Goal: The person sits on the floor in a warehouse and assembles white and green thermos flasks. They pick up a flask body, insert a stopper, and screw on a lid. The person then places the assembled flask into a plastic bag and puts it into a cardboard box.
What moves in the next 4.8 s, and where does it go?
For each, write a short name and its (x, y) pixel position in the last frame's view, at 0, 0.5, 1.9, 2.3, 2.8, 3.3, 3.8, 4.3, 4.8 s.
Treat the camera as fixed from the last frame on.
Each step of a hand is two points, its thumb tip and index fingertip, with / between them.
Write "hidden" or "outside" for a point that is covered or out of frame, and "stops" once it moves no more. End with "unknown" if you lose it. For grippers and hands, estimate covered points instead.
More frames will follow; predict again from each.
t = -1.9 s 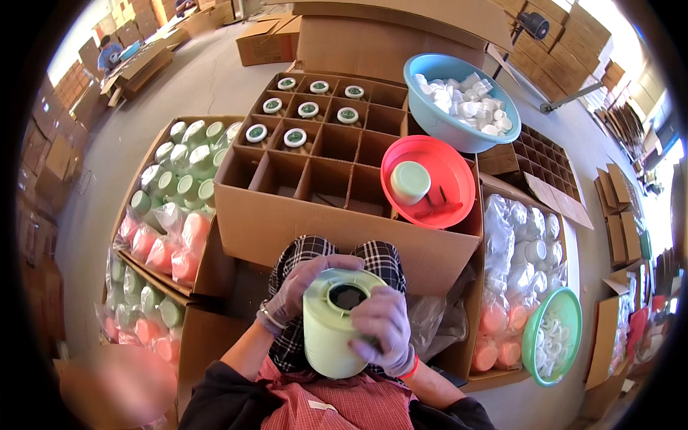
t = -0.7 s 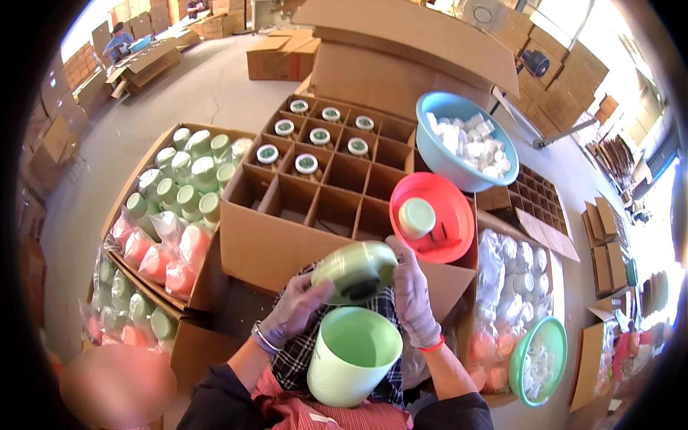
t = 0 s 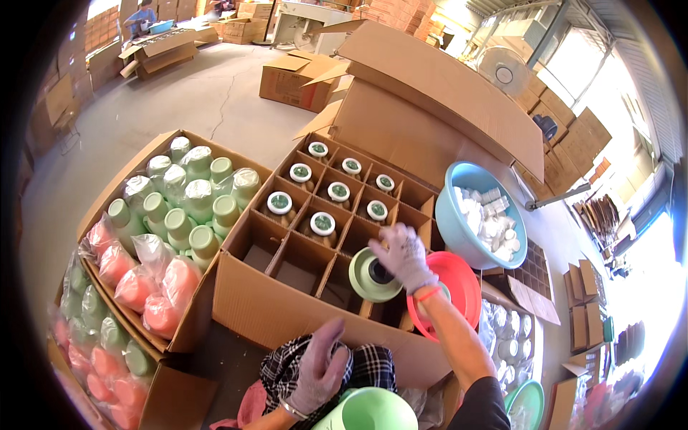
green thermos body with handle: (368, 414) (368, 414) outside (288, 427) outside outside outside outside outside
round green thermos base cap: (375, 274) (378, 274) (378, 274) (378, 274) (378, 274) (356, 303) (365, 300) (371, 413) (370, 427)
black screw plug: (381, 271) (383, 270) (383, 270) (383, 270) (383, 270) (354, 291) (372, 296) (408, 380) (371, 423)
silvery glass flask liner: (375, 213) (384, 197) hidden hidden (355, 423) (356, 426) (356, 426) hidden hidden
left hand: (343, 352)/(337, 325) (345, 341)/(351, 321) outside/(267, 414) (281, 420)/(287, 395) (351, 428)/(354, 398) (322, 304)/(321, 291) (335, 301)/(353, 299) outside/(379, 413) outside/(377, 420)
right hand: (375, 246)/(382, 237) (396, 188)/(399, 168) outside/(337, 429) outside/(355, 404) (402, 397)/(406, 386) (374, 294)/(365, 271) (366, 309)/(370, 283) (409, 363)/(395, 367) (368, 403)/(345, 388)

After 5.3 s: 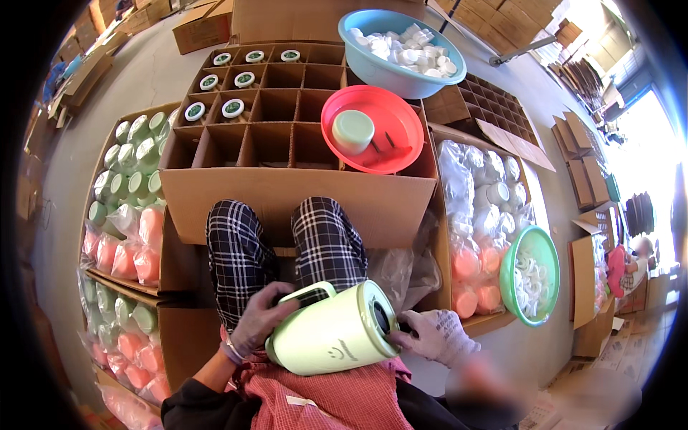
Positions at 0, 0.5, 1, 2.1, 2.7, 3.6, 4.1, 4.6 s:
green thermos body with handle: (328, 335) (351, 341) (347, 287) (343, 200) (230, 188) (237, 234) (235, 246) (254, 232)
round green thermos base cap: (378, 318) (402, 329) (411, 292) (416, 190) (257, 135) (266, 201) (268, 230) (304, 213)
black screw plug: (381, 317) hidden hidden hidden (259, 132) (257, 196) (257, 223) (304, 213)
red two-pronged wrench: (387, 150) (387, 150) (387, 150) (387, 150) (369, 159) (316, 185) (279, 193) (325, 186)
left hand: (296, 303)/(296, 294) (323, 347)/(338, 321) (326, 277)/(333, 259) (325, 198)/(330, 184) (174, 161)/(196, 161) (226, 209)/(235, 191) (229, 201)/(243, 205) (202, 212)/(209, 201)
right hand: (388, 343)/(400, 306) (380, 310)/(374, 290) (403, 267)/(395, 246) (412, 178)/(393, 149) (381, 148)/(382, 143) (310, 200)/(306, 195) (305, 223)/(290, 220) (317, 186)/(319, 181)

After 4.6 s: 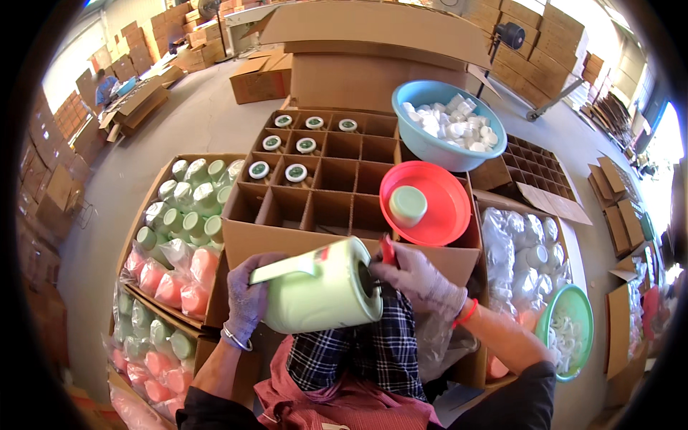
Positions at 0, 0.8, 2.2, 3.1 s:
green thermos body with handle: (314, 290) (298, 263) (302, 229) (341, 265)
round green thermos base cap: (364, 279) (265, 213) (230, 223) (302, 303)
black screw plug: (367, 279) hidden hidden (301, 307)
red two-pronged wrench: (386, 258) (448, 210) stops
left hand: (269, 266)/(276, 258) (270, 290)/(288, 280) (323, 283)/(325, 268) (273, 267)/(289, 235)
right hand: (379, 258)/(380, 252) (482, 207)/(485, 197) (382, 244)/(386, 210) (374, 218)/(357, 208)

